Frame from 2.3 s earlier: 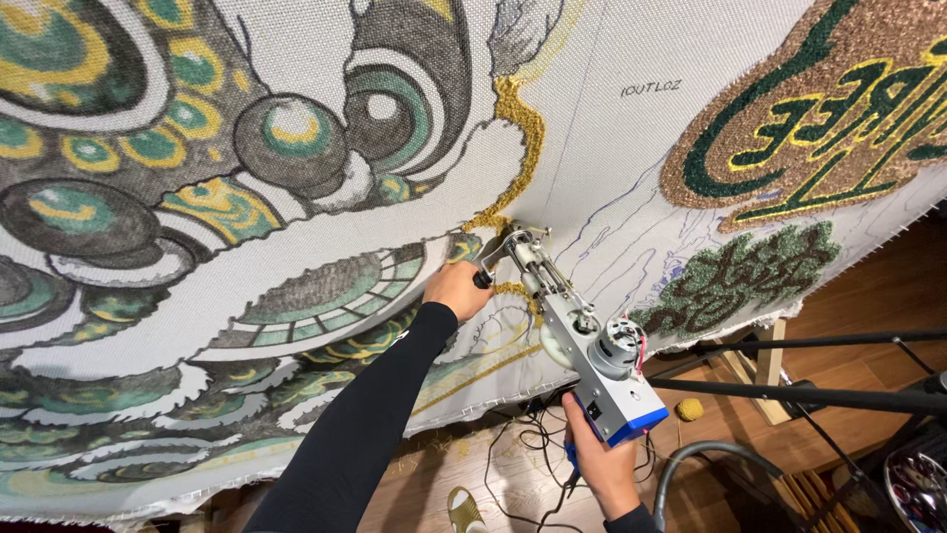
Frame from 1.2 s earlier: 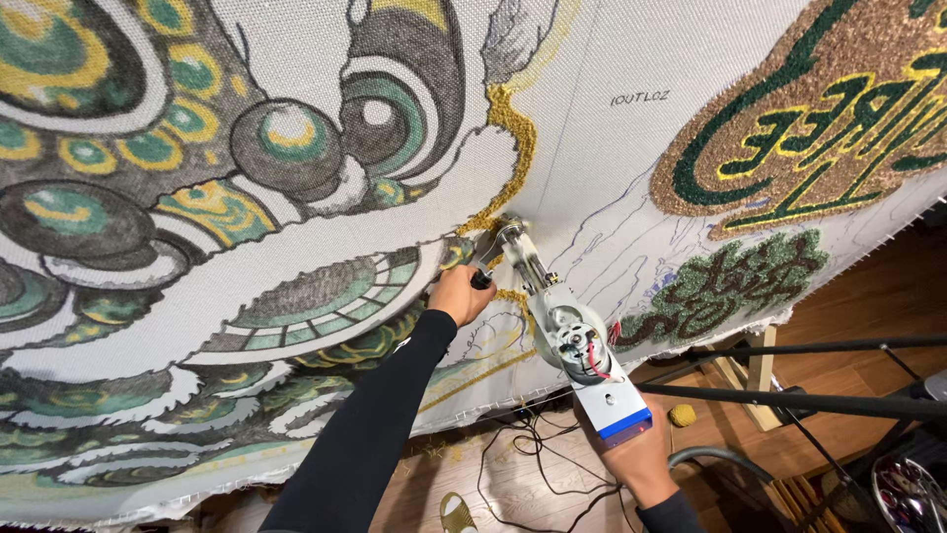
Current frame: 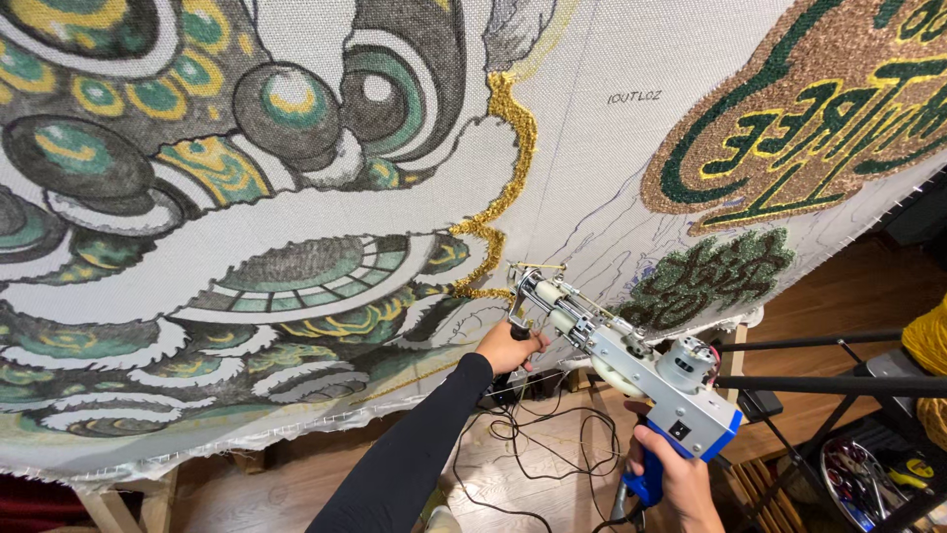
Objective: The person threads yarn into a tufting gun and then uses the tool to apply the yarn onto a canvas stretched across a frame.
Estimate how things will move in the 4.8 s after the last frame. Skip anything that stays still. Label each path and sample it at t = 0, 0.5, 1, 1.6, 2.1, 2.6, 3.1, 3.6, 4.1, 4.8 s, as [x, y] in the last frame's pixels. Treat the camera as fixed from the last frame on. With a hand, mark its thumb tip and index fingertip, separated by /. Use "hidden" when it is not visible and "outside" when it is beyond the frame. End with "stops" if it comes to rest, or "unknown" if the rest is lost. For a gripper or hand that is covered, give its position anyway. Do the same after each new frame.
grey and blue tufting gun: [633, 366] [616, 358] [611, 356] [609, 361] [588, 347] [566, 336] [565, 327] [569, 323] [559, 307] [670, 343]
left hand: [541, 339]/[546, 344] [527, 337]/[527, 346] [531, 333]/[519, 344] [533, 332]/[521, 345] [512, 308]/[504, 321] [496, 290]/[469, 311] [494, 281]/[471, 298] [497, 275]/[475, 294] [507, 268]/[501, 274] [582, 315]/[578, 313]
right hand: [639, 429]/[629, 408] [620, 417]/[613, 401] [614, 414]/[617, 419] [613, 417]/[616, 420] [579, 399]/[583, 403] [551, 387]/[554, 388] [549, 379]/[549, 381] [554, 380]/[556, 384] [560, 377]/[573, 362] [683, 406]/[682, 403]

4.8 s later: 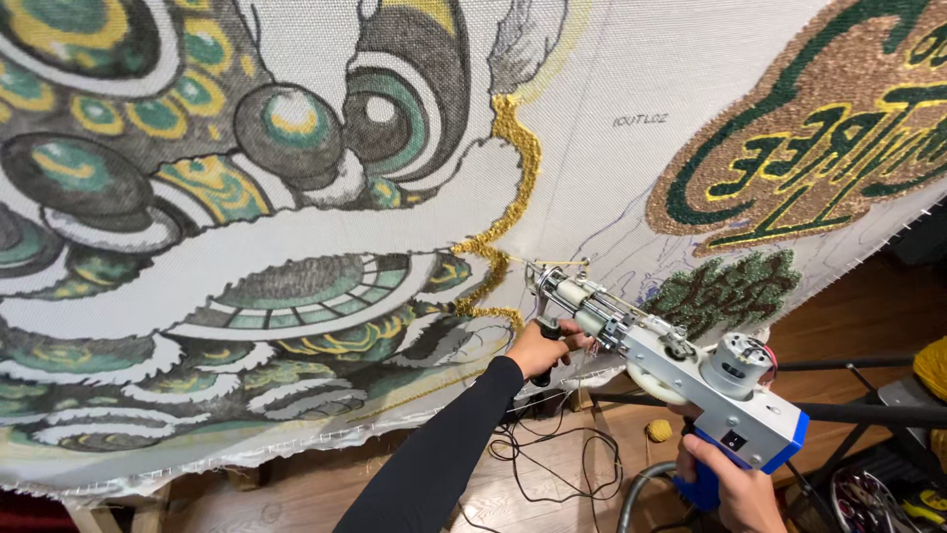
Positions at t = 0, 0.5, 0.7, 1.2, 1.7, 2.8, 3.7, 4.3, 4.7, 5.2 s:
grey and blue tufting gun: [676, 370] [684, 387] [640, 389] [490, 370] [475, 385] [528, 380] [630, 391] [623, 382] [616, 376] [599, 364]
left hand: [586, 339]/[582, 336] [582, 360]/[585, 359] [544, 376]/[551, 378] [413, 380]/[413, 402] [399, 384]/[395, 402] [448, 369]/[444, 388] [546, 359]/[550, 365] [541, 359]/[537, 364] [540, 356]/[530, 362] [529, 336]/[530, 343]
right hand: [689, 437]/[689, 434] [707, 464]/[692, 440] [708, 476]/[673, 437] [543, 304]/[535, 284] [504, 286]/[498, 258] [567, 389]/[542, 363] [637, 449]/[625, 445] [631, 438]/[617, 436] [624, 431]/[612, 431] [599, 417]/[592, 416]

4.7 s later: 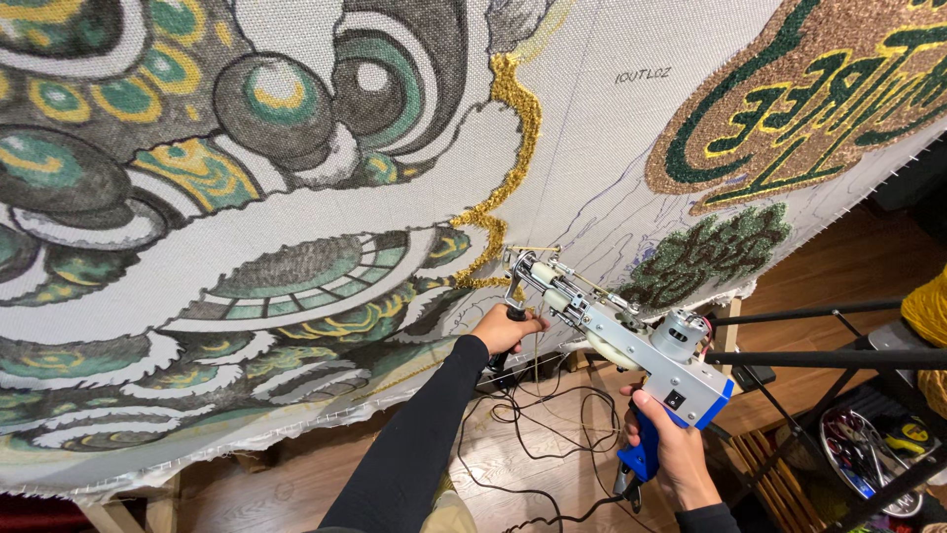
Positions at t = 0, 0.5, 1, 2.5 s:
grey and blue tufting gun: [626, 339] [607, 328] [586, 325] [568, 308]
left hand: [546, 324]/[535, 331] [533, 304]/[534, 311] [524, 292]/[522, 298] [514, 264]/[500, 285]
right hand: [639, 395]/[625, 395] [613, 383]/[604, 381] [581, 378]/[586, 387] [563, 373]/[573, 372]

